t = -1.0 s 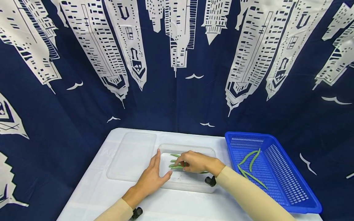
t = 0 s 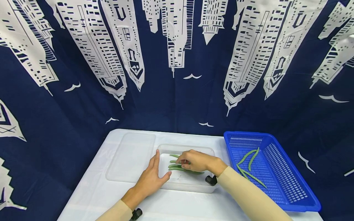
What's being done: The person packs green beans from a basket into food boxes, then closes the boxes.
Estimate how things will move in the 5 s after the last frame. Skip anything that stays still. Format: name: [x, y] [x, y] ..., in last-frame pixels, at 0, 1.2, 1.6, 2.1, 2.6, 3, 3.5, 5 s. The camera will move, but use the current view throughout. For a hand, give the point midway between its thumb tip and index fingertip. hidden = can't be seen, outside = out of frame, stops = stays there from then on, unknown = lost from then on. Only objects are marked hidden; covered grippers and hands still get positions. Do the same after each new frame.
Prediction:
green bean: [244, 174] [244, 174] [244, 174] [244, 174] [250, 178] [249, 177] [249, 170] [226, 152]
right hand: [183, 165] [230, 150] [243, 155] [243, 166] [245, 168] [246, 168] [249, 162] [221, 149]

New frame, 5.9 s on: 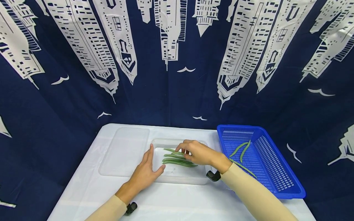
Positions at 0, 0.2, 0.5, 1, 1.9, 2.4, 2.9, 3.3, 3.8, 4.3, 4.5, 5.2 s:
green bean: [187, 156] [184, 160] [182, 164] [180, 168] [181, 174] stops
green bean: [238, 177] [238, 177] [238, 177] [238, 177] [238, 177] [238, 177] [238, 177] [236, 174] [237, 171] [236, 161] [237, 157] [229, 154]
right hand: [184, 154] [178, 157] [176, 161] [176, 163] [207, 151] [229, 147] [234, 163] [236, 166] [236, 164] [236, 156] [236, 152] [225, 147]

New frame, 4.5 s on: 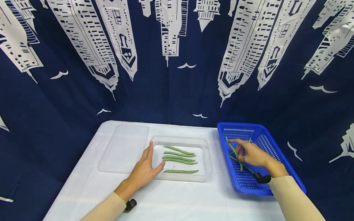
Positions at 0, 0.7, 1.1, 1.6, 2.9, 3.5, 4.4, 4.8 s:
green bean: [237, 154] [229, 151] [216, 149] [198, 152] [182, 165] stops
right hand: [237, 150] [226, 145] [215, 146] [198, 150] [183, 164] [183, 162] [205, 151] [221, 143]

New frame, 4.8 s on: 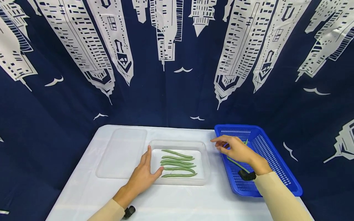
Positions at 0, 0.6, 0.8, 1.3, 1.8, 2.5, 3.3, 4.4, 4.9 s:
green bean: [240, 165] [240, 165] [240, 165] [241, 167] [242, 167] [240, 165] [237, 154] [206, 154] [191, 151]
right hand: [218, 146] [233, 154] [235, 158] [234, 161] [236, 160] [236, 157] [233, 150] [203, 151] [188, 150]

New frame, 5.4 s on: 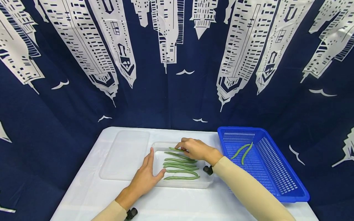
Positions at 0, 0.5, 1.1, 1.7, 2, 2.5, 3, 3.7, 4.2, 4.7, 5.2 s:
right hand: [183, 151] [183, 150] [184, 150] [195, 142] [208, 139] [228, 137] [241, 144] [246, 152] [246, 154] [247, 155] [249, 156]

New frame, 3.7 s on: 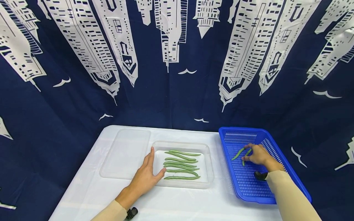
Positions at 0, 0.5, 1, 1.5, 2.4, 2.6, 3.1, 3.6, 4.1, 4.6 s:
green bean: [247, 154] [247, 154] [248, 154] [250, 156] [251, 150] [247, 148] [227, 144] [203, 145] [183, 149] [178, 155]
right hand: [247, 153] [248, 155] [249, 157] [250, 157] [251, 151] [247, 149] [230, 147] [208, 146] [191, 150] [184, 155]

